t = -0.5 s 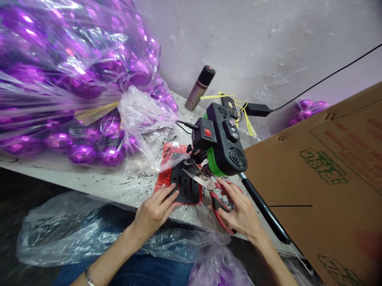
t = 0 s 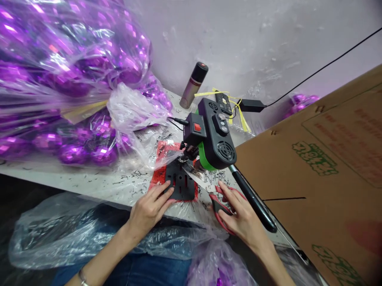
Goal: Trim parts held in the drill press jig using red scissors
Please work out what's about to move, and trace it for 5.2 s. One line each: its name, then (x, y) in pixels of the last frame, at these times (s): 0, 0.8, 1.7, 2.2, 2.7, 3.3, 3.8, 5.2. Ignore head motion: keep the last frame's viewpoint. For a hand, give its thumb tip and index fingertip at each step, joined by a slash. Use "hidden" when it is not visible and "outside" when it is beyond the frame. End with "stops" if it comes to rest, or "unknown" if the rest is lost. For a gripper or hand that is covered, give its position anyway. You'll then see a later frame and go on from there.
red-handled scissors: (214, 195) (217, 201) (220, 206) (218, 205) (224, 199) (228, 207) (220, 200) (219, 198)
right hand: (221, 206)/(217, 183) (223, 208)/(217, 187) (220, 213)/(219, 189) (223, 212)/(218, 190) (232, 208)/(227, 188) (231, 214)/(226, 197) (233, 211)/(224, 190) (230, 211)/(220, 192)

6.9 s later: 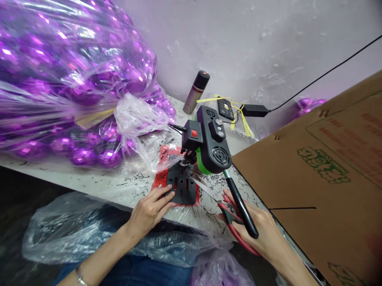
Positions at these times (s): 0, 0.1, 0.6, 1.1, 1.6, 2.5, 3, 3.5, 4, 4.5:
red-handled scissors: (223, 203) (222, 201) (223, 198) (224, 199) (223, 200) (230, 203) stops
left hand: (172, 203)/(176, 194) (172, 203)/(176, 194) (173, 204)/(175, 194) (191, 177)/(192, 176) (188, 179)/(190, 177) (183, 178)/(182, 174) (182, 175)/(177, 169) (184, 173)/(178, 174) (186, 177)/(180, 175) (181, 176)/(180, 176)
right hand: (231, 211)/(219, 190) (230, 210)/(218, 190) (230, 208)/(222, 190) (224, 208)/(228, 194) (225, 208)/(227, 194) (230, 215)/(242, 199) (232, 214)/(242, 199) (235, 214)/(246, 198) (234, 215)/(245, 199) (234, 213)/(241, 197)

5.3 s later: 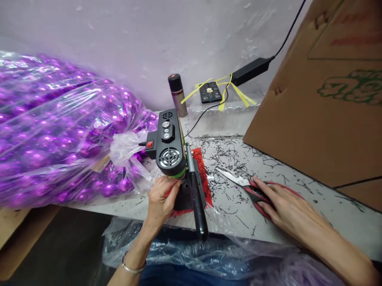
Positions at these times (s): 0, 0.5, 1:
left hand: (179, 183)/(183, 183) (170, 186)/(173, 187) (173, 193)/(174, 192)
right hand: (260, 197)/(254, 180) (275, 220)/(276, 200) outside

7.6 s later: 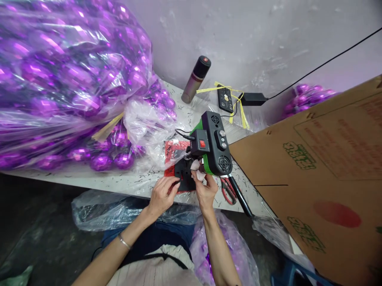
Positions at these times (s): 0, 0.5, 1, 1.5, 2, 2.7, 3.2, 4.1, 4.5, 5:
small white tissue: (197, 169) (199, 172) (201, 171) (204, 177) (201, 176) (199, 175) (197, 174) (202, 175) (203, 177) (198, 175)
left hand: (178, 184)/(180, 181) (193, 171)/(198, 165) (192, 179)/(192, 169) (191, 175)/(192, 166) (192, 174)/(193, 164) (193, 174)/(192, 165) (187, 169)/(190, 164) (189, 168)/(195, 166) (186, 165)/(194, 166) (184, 167)/(192, 167)
right hand: (193, 173)/(194, 173) (197, 178)/(198, 176) (202, 172)/(204, 170) (200, 176)/(199, 176) (198, 177)/(199, 173) stops

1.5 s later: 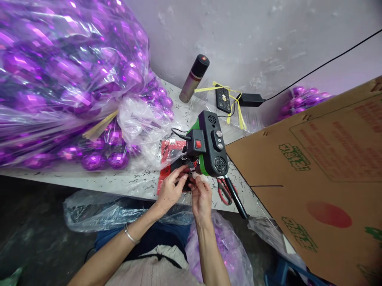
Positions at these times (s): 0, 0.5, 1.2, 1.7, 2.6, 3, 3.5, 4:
small white tissue: (200, 177) (196, 176) (194, 176) (193, 175) (197, 176) (199, 178) (194, 176) (202, 177)
left hand: (186, 175)/(188, 166) (187, 174)/(188, 164) (188, 174)/(188, 165) (182, 170)/(186, 164) (185, 169)/(191, 166) (182, 165)/(190, 166) stops

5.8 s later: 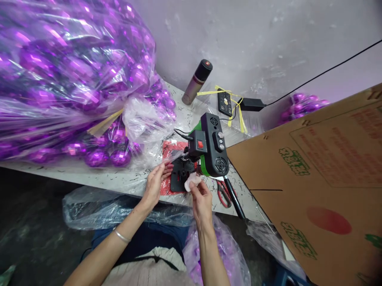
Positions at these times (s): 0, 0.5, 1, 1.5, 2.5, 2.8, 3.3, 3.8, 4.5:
small white tissue: (192, 182) (197, 179) (198, 178) (199, 178) (186, 177) (190, 176) (188, 176) (191, 184) (182, 178)
left hand: (167, 163)/(170, 163) (179, 180)/(182, 172) (177, 190)/(179, 187) (179, 193)/(182, 189) (169, 181)/(173, 175) (169, 181)/(172, 176) (169, 181)/(174, 175) (168, 182)/(174, 175) (175, 188)/(179, 179)
right hand: (190, 180)/(191, 175) (198, 177)/(196, 175) (198, 177)/(197, 175) (199, 176)/(199, 171) (185, 179)/(186, 179) (189, 179)/(190, 177) (187, 179)/(188, 177) (191, 185)/(192, 184) (184, 179)/(182, 183)

